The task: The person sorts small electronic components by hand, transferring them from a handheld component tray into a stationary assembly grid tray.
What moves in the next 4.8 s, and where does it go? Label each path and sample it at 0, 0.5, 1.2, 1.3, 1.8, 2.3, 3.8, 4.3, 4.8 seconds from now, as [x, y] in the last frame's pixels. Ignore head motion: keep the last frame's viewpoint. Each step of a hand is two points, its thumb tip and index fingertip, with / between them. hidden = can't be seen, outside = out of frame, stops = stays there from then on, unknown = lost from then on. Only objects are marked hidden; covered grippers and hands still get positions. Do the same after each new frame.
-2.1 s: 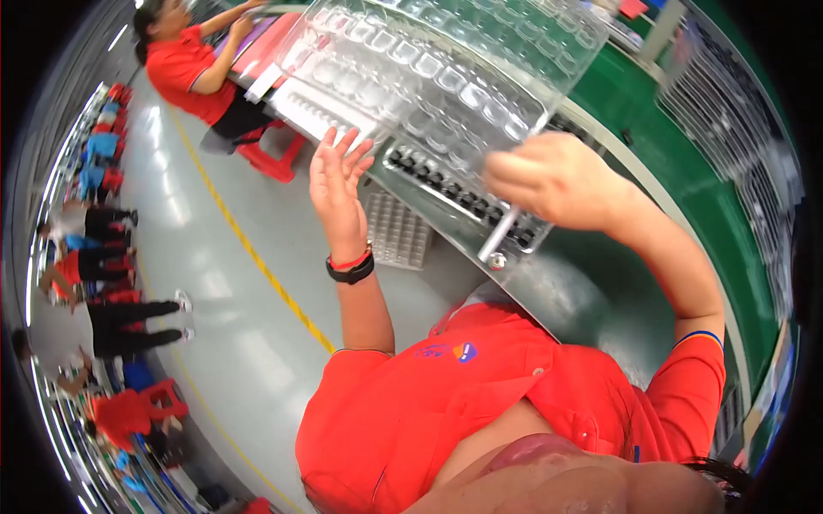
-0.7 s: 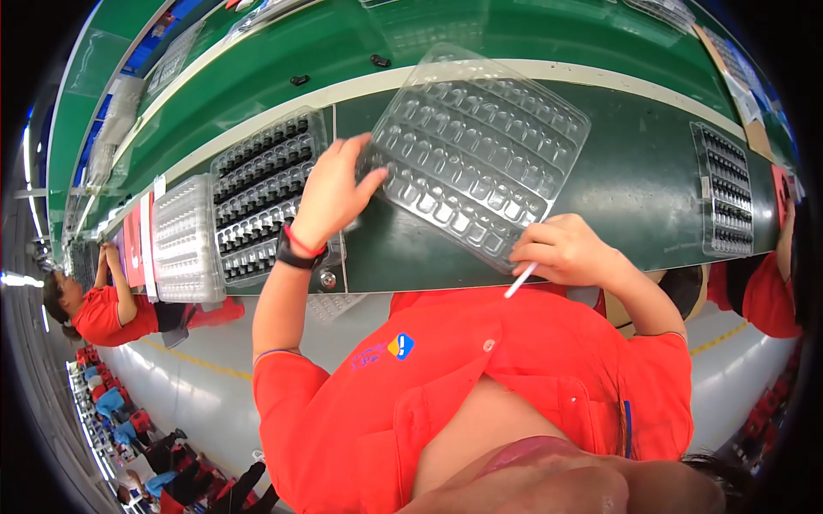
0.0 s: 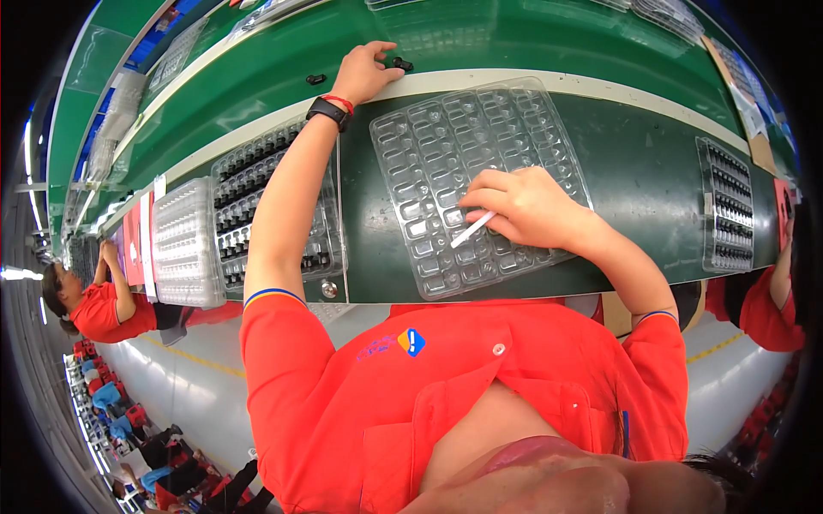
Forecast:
clear plastic grid tray: [478, 182] [479, 186] [517, 169] [521, 154] [465, 173] [470, 190] [464, 203] stops
thin white stick tool: [473, 229] [464, 242] [578, 87] [612, 112] [527, 236] [535, 245] [535, 143] [518, 172] [516, 180]
small black component: [401, 64] [425, 88] [437, 170] [453, 176] [417, 127] [422, 115] [474, 143] stops
left hand: [398, 69]/[392, 48] [426, 95]/[422, 77] [432, 184]/[435, 162] [442, 187]/[445, 168] [404, 131]/[406, 121] [424, 123]/[428, 108] [472, 156]/[468, 139] [472, 161]/[468, 145] [472, 166]/[469, 147]
right hand: [481, 221]/[472, 206] [471, 230]/[469, 218] [575, 94]/[594, 96] [606, 113]/[620, 108] [530, 234]/[520, 212] [548, 243]/[551, 213] [514, 142]/[501, 128] [493, 166]/[494, 153] [495, 172]/[493, 160]

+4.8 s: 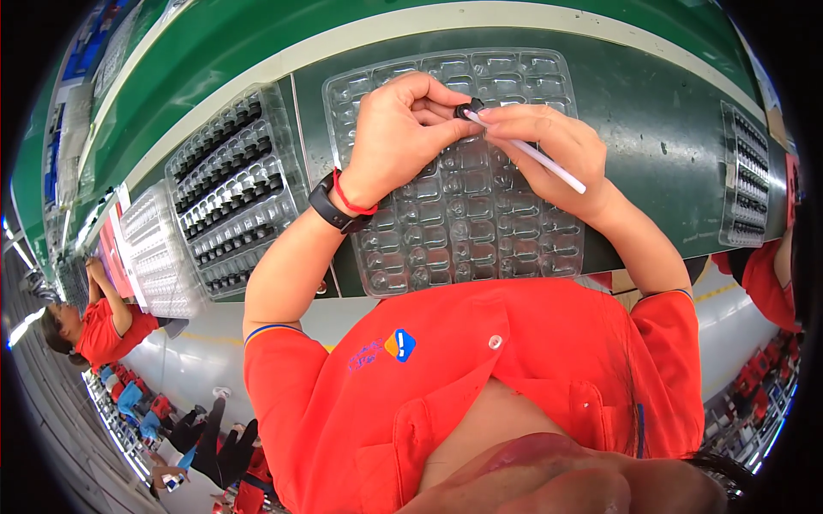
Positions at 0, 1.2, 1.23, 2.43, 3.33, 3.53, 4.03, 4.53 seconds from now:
thin white stick tool: [527, 150] [534, 133] [535, 134] [538, 195] [542, 175] [603, 159] [567, 142] [566, 142]
small black component: [468, 111] [468, 114] [468, 115] [531, 54] [533, 61] stops
small black component: [303, 16] [303, 16] [303, 16] [303, 16] outside [514, 8] [497, 127] [500, 131]
left hand: [466, 124]/[461, 101] [471, 126]/[464, 107] [472, 126]/[465, 106] [526, 66]/[533, 49] outside [515, 17]/outside [508, 142]/[494, 122] [501, 142]/[493, 120]
right hand: [498, 137]/[496, 126] [499, 129]/[495, 115] [499, 128]/[495, 115] [509, 188]/[513, 181] [514, 173]/[518, 167] [557, 142]/[568, 134] [537, 138]/[542, 128] unknown

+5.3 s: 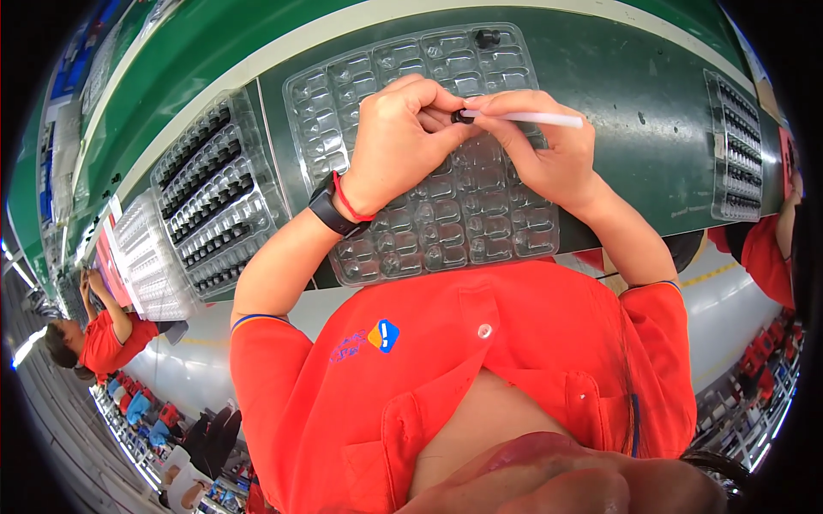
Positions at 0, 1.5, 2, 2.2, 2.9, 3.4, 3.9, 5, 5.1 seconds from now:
thin white stick tool: [522, 117] [549, 109] [535, 147] [536, 145] [539, 133] [551, 128] [546, 130] [517, 147] [516, 147]
small black component: [462, 116] [462, 106] [504, 50] [501, 52] [492, 60] stops
small black component: hidden hidden hidden hidden [211, 113] [237, 88] [441, 135] [450, 138] [449, 138]
left hand: [463, 125]/[453, 107] [459, 118]/[459, 95] [497, 65]/[503, 47] [497, 69]/[494, 58] [236, 101]/[222, 96] [241, 87]/[237, 85] [452, 150]/[445, 125] [456, 150]/[444, 134] [456, 150]/[444, 133]
right hand: [490, 118]/[488, 107] [510, 118]/[515, 103] [496, 141]/[498, 139] [499, 140]/[500, 138] [500, 131]/[502, 130] [511, 125]/[513, 119] [506, 128]/[514, 115] [479, 145]/[473, 140] [476, 148]/[471, 138]

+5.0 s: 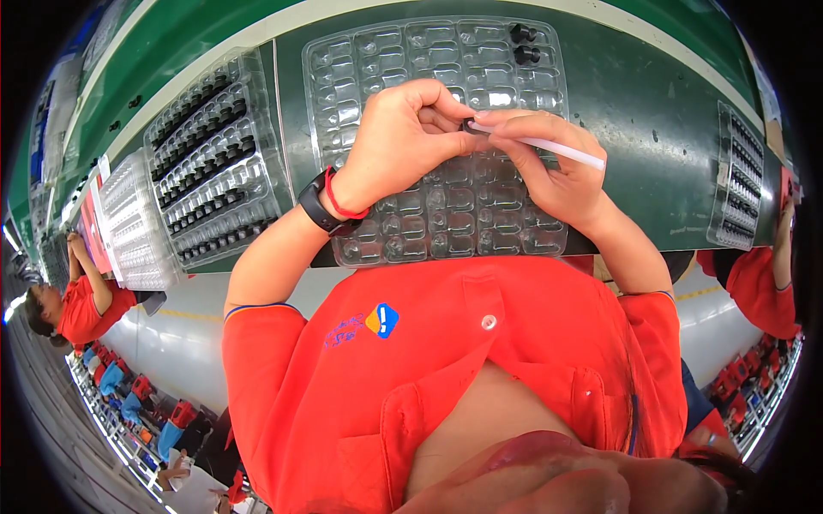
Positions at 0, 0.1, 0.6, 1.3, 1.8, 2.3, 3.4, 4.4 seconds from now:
thin white stick tool: [540, 144] [540, 145] [533, 135] [534, 200] [537, 185] [543, 174] [580, 149] [543, 144]
small black component: [471, 126] [470, 126] [472, 130] [491, 71] [511, 74] [531, 78] stops
small black component: hidden hidden hidden hidden hidden [217, 71] [467, 128] [468, 132]
left hand: [475, 139]/[465, 120] [475, 139]/[465, 120] [483, 139]/[466, 123] [495, 90]/[494, 63] [530, 93]/[538, 74] [236, 60]/[224, 53] [476, 148]/[466, 119] [477, 145]/[468, 125]
right hand: [502, 137]/[498, 130] [498, 139]/[496, 128] [498, 132]/[495, 124] [501, 184]/[500, 182] [502, 172]/[500, 173] [506, 165]/[506, 166] [532, 138]/[541, 129] [508, 143]/[505, 130]

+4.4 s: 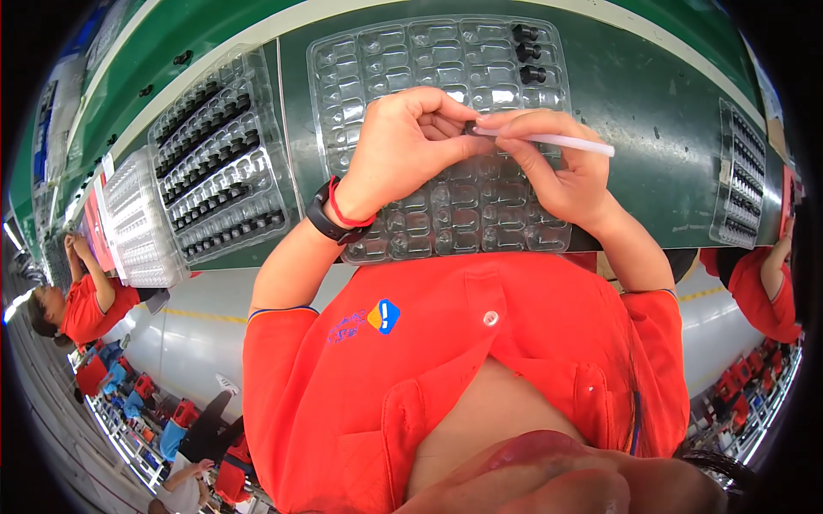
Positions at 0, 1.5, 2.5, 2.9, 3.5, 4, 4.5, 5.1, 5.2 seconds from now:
thin white stick tool: [544, 139] [542, 135] [582, 154] [514, 237] [525, 209] [534, 190] [545, 144] [529, 146] [528, 146]
small black component: [471, 128] [471, 132] [473, 124] [498, 113] [536, 97] stops
small black component: [183, 58] [183, 58] [183, 58] [183, 58] [183, 58] outside [465, 137] stops
left hand: [479, 141]/[470, 122] [483, 144]/[466, 127] [478, 133]/[464, 112] [530, 105]/[540, 91] [414, 2]/outside [267, 7]/outside [472, 152]/[459, 131] stops
right hand: [510, 138]/[506, 125] [504, 141]/[506, 131] [528, 156]/[536, 152] [487, 213]/[488, 210] [501, 190]/[496, 189] [504, 175]/[506, 175] [506, 145]/[510, 134] [496, 149]/[493, 137] [496, 149]/[493, 137]

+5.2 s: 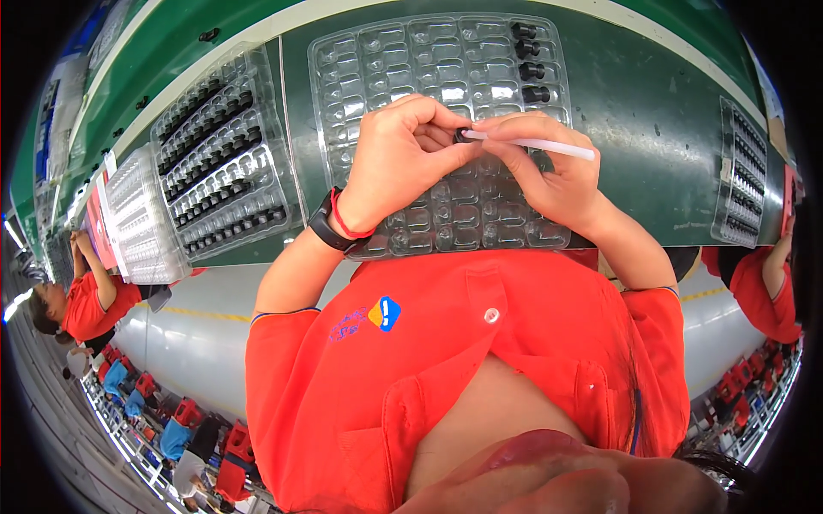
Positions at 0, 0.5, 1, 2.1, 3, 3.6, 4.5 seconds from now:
thin white stick tool: [529, 143] [531, 144] [560, 138] [656, 101] [624, 103] [544, 130] [536, 130]
small black component: [462, 135] [462, 138] [468, 133] hidden [539, 120] stops
small black component: [208, 35] [208, 35] [208, 35] [208, 35] outside [476, 118] [469, 122]
left hand: [475, 146]/[461, 132] [476, 146]/[464, 130] [476, 145]/[471, 128] [539, 136]/[535, 121] outside [476, 134]/[465, 114] [481, 136]/[471, 118]
right hand: [496, 145]/[493, 134] [498, 146]/[493, 135] [514, 137]/[516, 126] [614, 81]/[636, 71] [588, 94]/[600, 80] [508, 129]/[512, 117] [500, 133]/[498, 123]

